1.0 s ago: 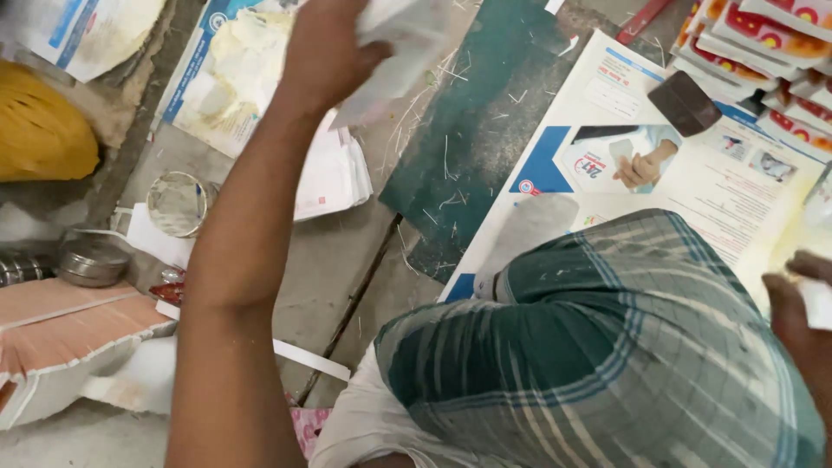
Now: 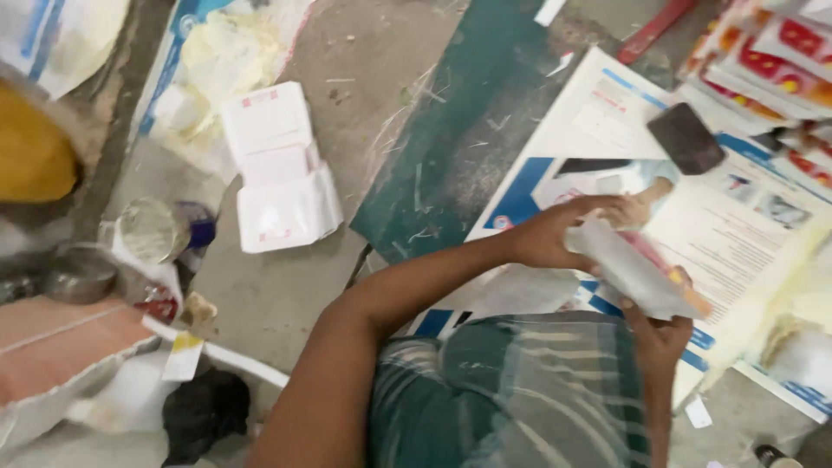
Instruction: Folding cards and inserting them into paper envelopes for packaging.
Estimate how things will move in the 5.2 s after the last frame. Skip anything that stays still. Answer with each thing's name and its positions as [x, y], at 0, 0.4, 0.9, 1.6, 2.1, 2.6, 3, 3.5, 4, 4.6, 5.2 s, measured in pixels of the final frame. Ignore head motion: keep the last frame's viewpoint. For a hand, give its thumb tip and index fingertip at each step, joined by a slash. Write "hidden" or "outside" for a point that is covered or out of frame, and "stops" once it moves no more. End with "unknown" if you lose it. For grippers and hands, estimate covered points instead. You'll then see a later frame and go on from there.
stack of printed paper envelope blanks: [633, 266] [612, 281] [587, 273] [599, 273] [629, 244] [612, 234] [621, 225] [608, 226] [608, 221] [609, 227] [660, 249]
left hand: [601, 272]/[618, 214] [613, 292]/[633, 240] [603, 287]/[610, 252] [607, 273]/[628, 257] [623, 259]/[658, 227] [644, 311]/[691, 264] [646, 317]/[688, 266] [642, 309]/[679, 276] [643, 319]/[683, 260] [653, 290]/[685, 257] [648, 268]/[677, 252]
right hand: [632, 289]/[661, 268] [623, 306]/[684, 282] [603, 310]/[652, 284] [618, 306]/[653, 285] [636, 302]/[651, 296] [656, 285]/[665, 287] [810, 260]/[794, 246] [752, 183]/[727, 202] [695, 237]/[717, 202] [701, 280]/[698, 282] [666, 296]/[680, 294]

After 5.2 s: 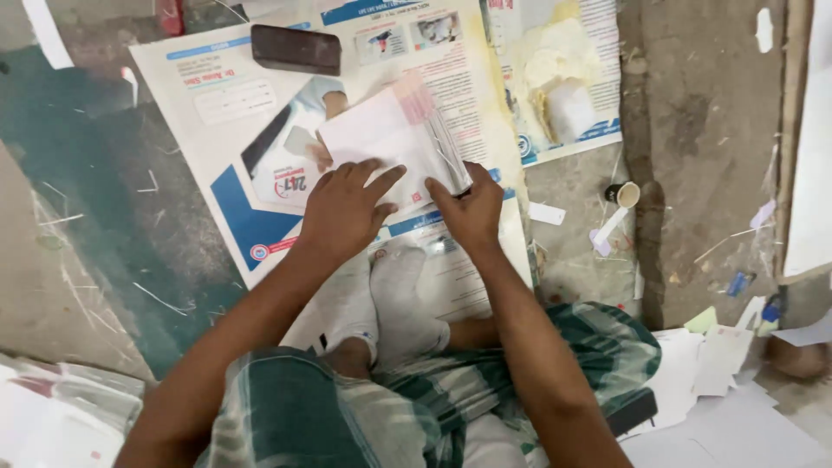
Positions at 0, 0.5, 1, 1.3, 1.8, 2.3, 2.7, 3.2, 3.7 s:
stack of printed paper envelope blanks: [394, 143] [404, 141] [390, 137] [397, 135] [399, 135] [420, 129] [424, 134] [409, 142] [409, 142]
glue-covered plastic spreader: [567, 110] [567, 110] [567, 110] [567, 110] [567, 110] [567, 110] [595, 87] [641, 104] [580, 161]
left hand: [383, 187]/[388, 155] [385, 198]/[395, 169] [379, 184]/[411, 159] [377, 180]/[412, 158] [379, 191]/[420, 160] [386, 202]/[406, 157] [390, 193]/[410, 151] [404, 191]/[402, 161] [398, 204]/[395, 143]
right hand: [423, 186]/[434, 169] [438, 174]/[461, 163] [465, 147]/[475, 159] [480, 143]/[488, 160] [494, 159]/[501, 175] [430, 186]/[442, 193] [594, 98]/[619, 62] [628, 95]/[635, 81] [563, 176]/[586, 151]

